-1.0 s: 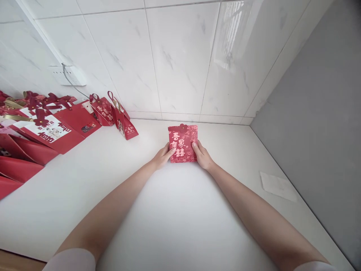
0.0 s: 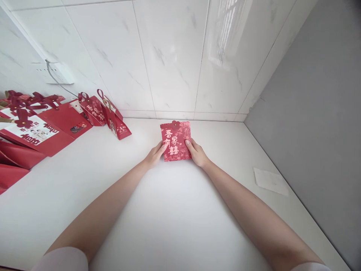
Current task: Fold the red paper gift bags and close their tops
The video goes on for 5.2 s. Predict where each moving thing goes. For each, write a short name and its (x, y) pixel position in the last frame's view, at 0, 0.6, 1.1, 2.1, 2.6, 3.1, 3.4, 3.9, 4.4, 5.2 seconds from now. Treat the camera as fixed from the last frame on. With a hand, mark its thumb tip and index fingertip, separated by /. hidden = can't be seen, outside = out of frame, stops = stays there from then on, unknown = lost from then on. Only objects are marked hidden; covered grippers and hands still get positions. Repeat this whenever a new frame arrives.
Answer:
left hand: (166, 145)/(171, 140) (166, 145)/(171, 141) (167, 145)/(171, 140) (165, 143)/(169, 142) (169, 149)/(164, 136) (164, 144)/(170, 139) stops
right hand: (186, 141)/(182, 137) (186, 142)/(182, 142) (186, 142)/(183, 142) (186, 143)/(184, 135) (186, 144)/(183, 151) (178, 153)/(178, 136) (180, 151)/(177, 136) (180, 151)/(175, 139) (178, 155)/(177, 137) (178, 155)/(177, 138)

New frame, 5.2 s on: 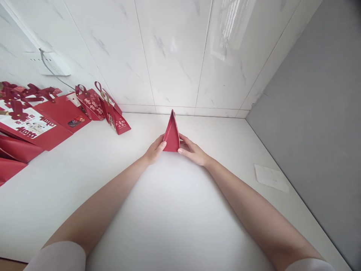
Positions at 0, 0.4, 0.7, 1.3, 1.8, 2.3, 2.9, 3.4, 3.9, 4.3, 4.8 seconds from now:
left hand: (166, 141)/(171, 134) (166, 141)/(171, 134) (166, 141)/(171, 134) (166, 141)/(171, 134) (166, 141)/(171, 134) (166, 141)/(171, 134) (171, 145)/(172, 141) (156, 137)/(172, 143) (169, 149)/(171, 135) (164, 139)/(168, 133) (164, 139)/(168, 133)
right hand: (178, 150)/(177, 133) (178, 150)/(176, 133) (178, 150)/(177, 133) (178, 150)/(177, 133) (178, 150)/(177, 133) (178, 150)/(177, 133) (184, 141)/(179, 133) (181, 146)/(181, 132) (187, 140)/(192, 123) (185, 138)/(181, 140) (185, 138)/(182, 140)

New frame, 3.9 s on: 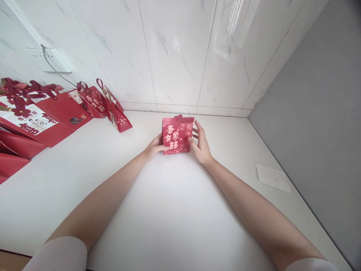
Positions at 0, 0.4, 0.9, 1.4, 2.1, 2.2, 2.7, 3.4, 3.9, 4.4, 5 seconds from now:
red floral gift bag with red loop: (177, 135) (176, 135) (177, 135) (178, 143) (185, 148) (185, 148) (185, 149) (184, 145) (175, 136) (167, 142) (172, 139)
left hand: (170, 147)/(172, 133) (166, 137)/(169, 131) (166, 137)/(170, 132) (174, 150)/(174, 140) (181, 158)/(181, 148) (181, 158)/(181, 148) (180, 158)/(182, 148) (179, 151)/(180, 145) (162, 133)/(170, 136) (162, 127)/(171, 129) (168, 142)/(163, 129)
right hand: (189, 138)/(194, 122) (187, 136)/(183, 138) (187, 136)/(183, 138) (191, 132)/(187, 135) (188, 129)/(187, 129) (190, 132)/(186, 134) (187, 137)/(188, 139) (195, 127)/(188, 128) (187, 138)/(179, 137) (187, 143)/(190, 126) (188, 140)/(185, 133)

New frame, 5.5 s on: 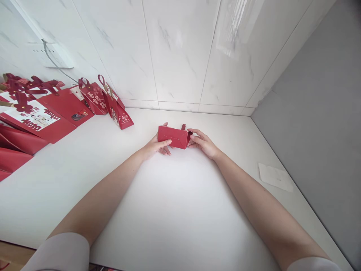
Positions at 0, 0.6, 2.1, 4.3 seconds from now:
left hand: (172, 140)/(165, 124) (169, 135)/(167, 125) (157, 127)/(175, 133) unknown
right hand: (190, 136)/(187, 131) (193, 134)/(189, 126) (179, 154)/(175, 155) (190, 144)/(190, 147)

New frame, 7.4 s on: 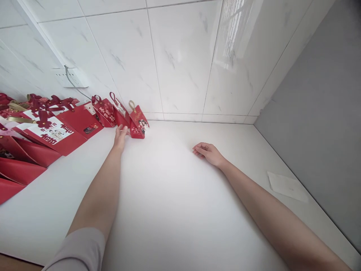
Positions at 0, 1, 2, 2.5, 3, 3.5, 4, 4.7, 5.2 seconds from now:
red wedding-couple gift bag with gold loop: (137, 123) (187, 143) (187, 147) (187, 147) (187, 147) (187, 147) (187, 147) (187, 147) (184, 145)
left hand: (125, 127)/(124, 125) (177, 148)/(180, 142) (179, 151)/(180, 144) (180, 153)/(181, 145) (180, 153)/(181, 145) (180, 153)/(181, 145) (180, 153)/(181, 145) (180, 153)/(181, 145) (171, 144)/(170, 133)
right hand: (196, 147)/(194, 150) (195, 150)/(191, 140) (193, 156)/(191, 146) (193, 158)/(191, 146) (193, 158)/(191, 146) (193, 158)/(191, 147) (193, 158)/(191, 147) (193, 158)/(191, 146) (198, 148)/(191, 149)

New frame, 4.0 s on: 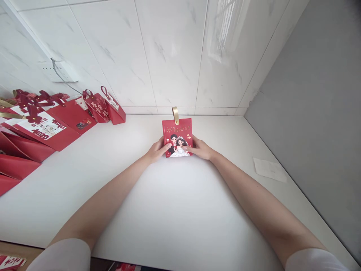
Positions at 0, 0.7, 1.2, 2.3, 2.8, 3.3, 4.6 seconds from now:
left hand: (171, 144)/(173, 137) (171, 144)/(173, 137) (162, 135)/(162, 126) (179, 149)/(163, 128) unknown
right hand: (184, 148)/(182, 138) (184, 148)/(182, 138) (188, 138)/(182, 140) (179, 148)/(177, 133) (185, 142)/(181, 130) (184, 148)/(181, 132) (178, 156)/(183, 129)

